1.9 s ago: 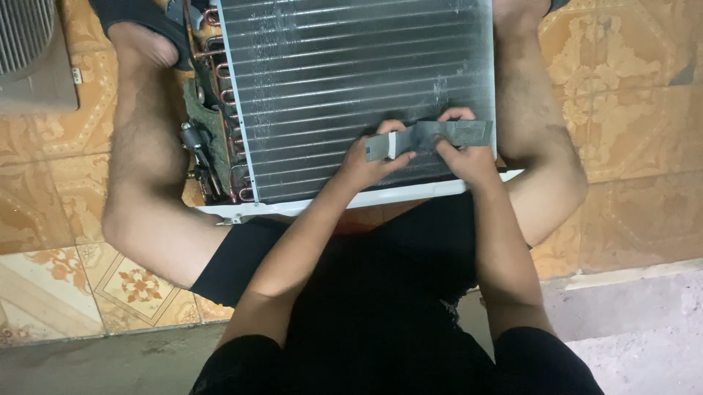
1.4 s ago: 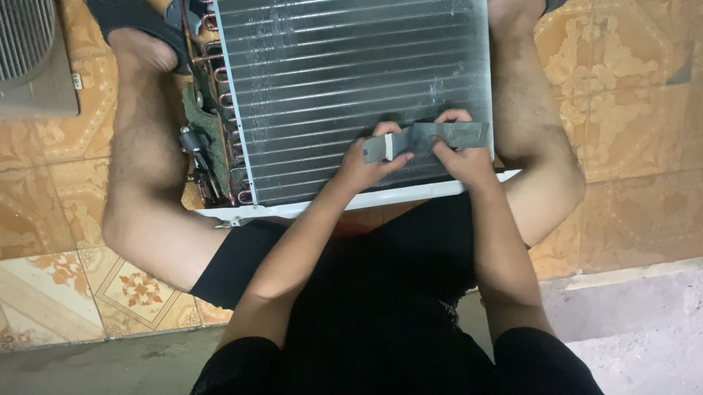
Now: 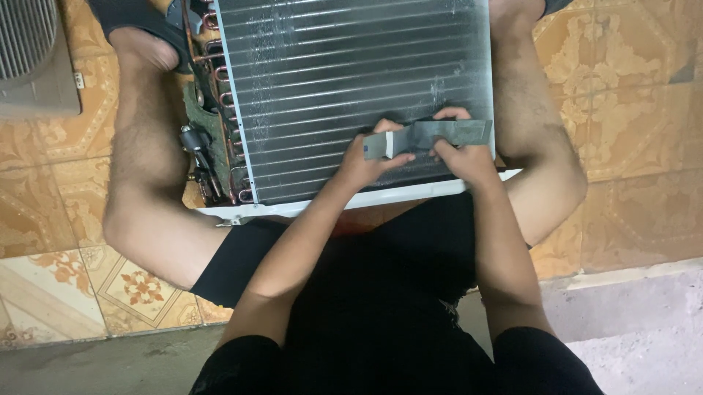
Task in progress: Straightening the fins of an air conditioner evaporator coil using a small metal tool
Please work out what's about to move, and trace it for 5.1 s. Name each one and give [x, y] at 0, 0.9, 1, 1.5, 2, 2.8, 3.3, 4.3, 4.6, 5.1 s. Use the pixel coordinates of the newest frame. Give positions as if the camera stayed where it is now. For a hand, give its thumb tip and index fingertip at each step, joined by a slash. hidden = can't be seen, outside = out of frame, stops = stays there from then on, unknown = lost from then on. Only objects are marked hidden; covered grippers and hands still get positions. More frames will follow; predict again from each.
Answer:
grey metal blade with white label: [389, 143] [387, 141] [387, 141] [388, 143] [388, 145] [389, 145] [350, 145] [346, 150] [341, 145] [338, 135]
plain grey metal blade: [453, 133] [450, 133] [450, 134] [451, 131] [450, 133] [456, 137] [458, 131] [440, 133] [450, 113] [454, 104]
left hand: [413, 158]/[402, 129] [413, 158]/[398, 125] [414, 158]/[398, 125] [416, 161]/[400, 130] [417, 163]/[400, 131] [415, 163]/[399, 132] [384, 159]/[364, 131] [367, 156]/[354, 144] [362, 148]/[351, 136] [347, 125]/[342, 122]
right hand: [440, 141]/[438, 118] [438, 141]/[436, 118] [437, 143]/[436, 118] [439, 142]/[435, 118] [437, 140]/[434, 118] [437, 146]/[435, 124] [441, 137]/[440, 118] [426, 135]/[425, 122] [441, 111]/[451, 96] [440, 102]/[454, 85]

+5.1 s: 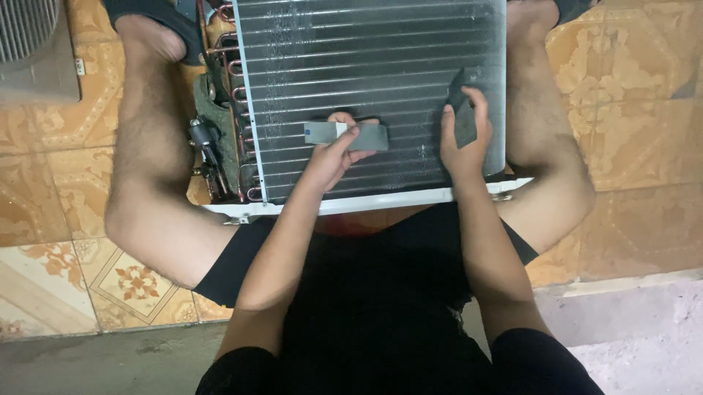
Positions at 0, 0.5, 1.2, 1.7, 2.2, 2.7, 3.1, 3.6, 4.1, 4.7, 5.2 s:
left hand: [356, 125]/[350, 123] [350, 126]/[344, 121] [366, 135]/[361, 127] [366, 134]/[361, 126] [366, 132]/[361, 125] [367, 137]/[363, 129] [368, 138]/[364, 132] stops
right hand: [449, 106]/[464, 90] [463, 106]/[481, 93] [456, 106]/[461, 96] [453, 103]/[470, 92] [449, 104]/[462, 94] [452, 106]/[467, 97] [454, 108]/[468, 100] [451, 109]/[463, 98] [443, 107]/[460, 92] [438, 110]/[448, 96] [439, 109]/[448, 96]

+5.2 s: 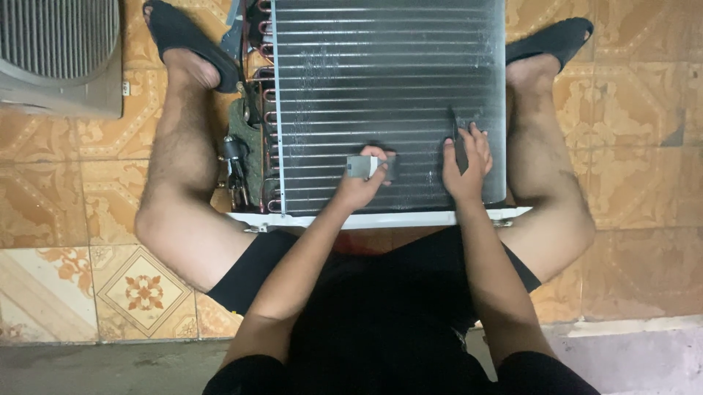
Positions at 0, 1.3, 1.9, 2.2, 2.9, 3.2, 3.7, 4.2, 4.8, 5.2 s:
plain grey metal blade: [458, 143] [467, 143] [473, 142] [476, 144] [474, 144] [474, 144] [470, 143] [465, 139] [479, 140] [484, 143]
right hand: [448, 140]/[456, 130] [459, 136]/[478, 113] [457, 138]/[471, 124] [459, 129]/[468, 123] [459, 124]/[465, 125] [460, 133]/[466, 122] [456, 138]/[466, 117] [457, 137]/[462, 118] [464, 130]/[472, 136] [470, 130]/[470, 155]

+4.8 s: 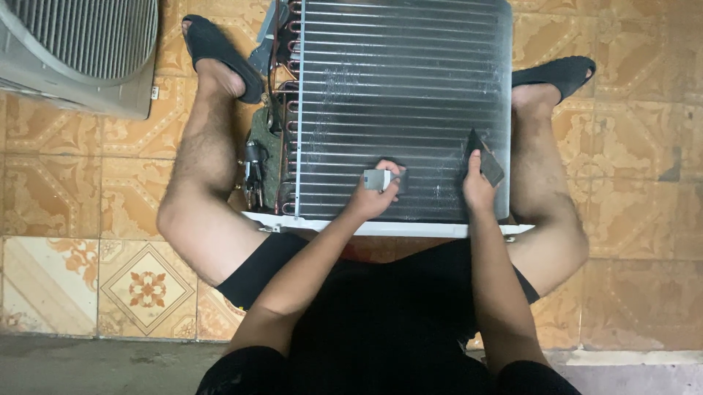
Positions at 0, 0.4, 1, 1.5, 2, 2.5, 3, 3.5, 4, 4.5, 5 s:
grey metal blade with white label: [383, 180] [383, 181] [383, 181] [383, 178] [385, 179] [386, 178] [386, 178] [387, 179] [387, 180] [378, 179] [256, 161]
plain grey metal blade: [485, 159] [490, 162] [496, 163] [495, 158] [494, 161] [495, 161] [494, 161] [494, 162] [494, 162] [496, 157] [416, 142]
left hand: [397, 180]/[397, 173] [397, 182]/[397, 174] [398, 180]/[399, 173] [398, 179]/[399, 172] [398, 177]/[400, 171] [398, 176]/[400, 172] [398, 176]/[401, 173] [399, 175]/[401, 172] [399, 175]/[401, 172] [391, 178]/[395, 173] [274, 155]/[274, 147]
right hand: [472, 148]/[479, 156] [478, 148]/[476, 173] [484, 145]/[481, 170] [485, 149]/[478, 169] [483, 157]/[493, 139] [484, 154]/[493, 135] [483, 155]/[489, 135] [481, 156]/[487, 137] [482, 146]/[484, 136] [484, 133]/[481, 149] [412, 133]/[405, 125]

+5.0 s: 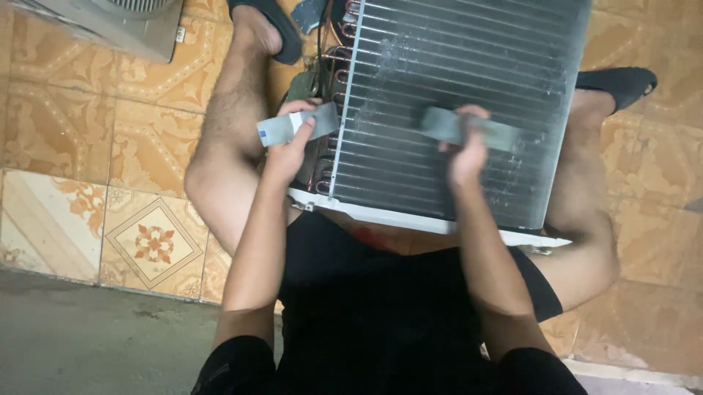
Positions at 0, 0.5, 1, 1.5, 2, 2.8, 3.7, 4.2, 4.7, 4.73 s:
grey metal blade with white label: [298, 125] [314, 129] [320, 130] [323, 132] [323, 129] [321, 129] [319, 123] [325, 119] [375, 77] [374, 77]
plain grey metal blade: [470, 129] [389, 132] [388, 134] [388, 134] [389, 132] [385, 132] [376, 134] [375, 134] [379, 141] [379, 141]
left hand: [317, 121]/[319, 112] [327, 130]/[330, 123] [332, 133]/[337, 123] [339, 138]/[343, 126] [338, 133]/[343, 123] [338, 130]/[342, 121] [334, 128]/[339, 121] [340, 125]/[345, 119] [380, 85]/[380, 79] [378, 88]/[377, 77]
right hand: [469, 119]/[461, 109] [373, 131]/[389, 119] [371, 133]/[382, 120] [368, 131]/[373, 118] [370, 128]/[374, 117] [367, 127]/[372, 116] [358, 132]/[368, 120] [358, 133]/[368, 120] [360, 139]/[371, 120] [360, 140]/[370, 120]

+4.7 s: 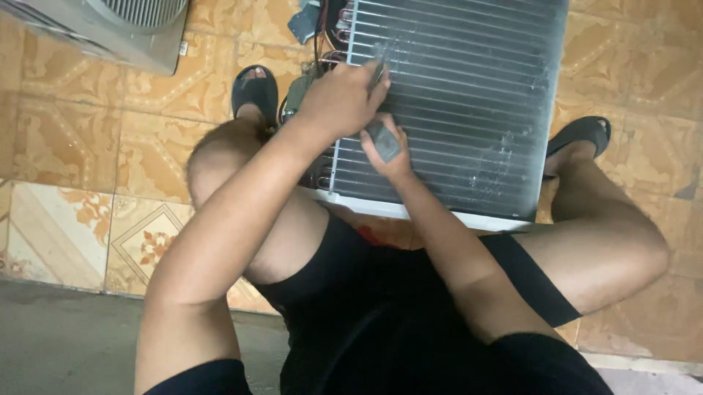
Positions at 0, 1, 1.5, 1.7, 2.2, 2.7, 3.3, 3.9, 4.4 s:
grey metal blade with white label: [376, 75] [360, 100] [363, 97] [359, 96] [361, 104] [367, 104] [355, 102] [334, 106] [337, 108]
plain grey metal blade: [381, 138] [365, 147] [372, 144] [376, 142] [381, 138] [381, 139] [381, 133] [378, 132] [375, 132]
left hand: [380, 84]/[379, 75] [345, 121]/[349, 111] [353, 108]/[354, 99] [355, 104]/[356, 95] [359, 105]/[353, 113] [370, 107]/[369, 112] [348, 105]/[356, 106] [336, 116]/[340, 106] [328, 127]/[341, 119]

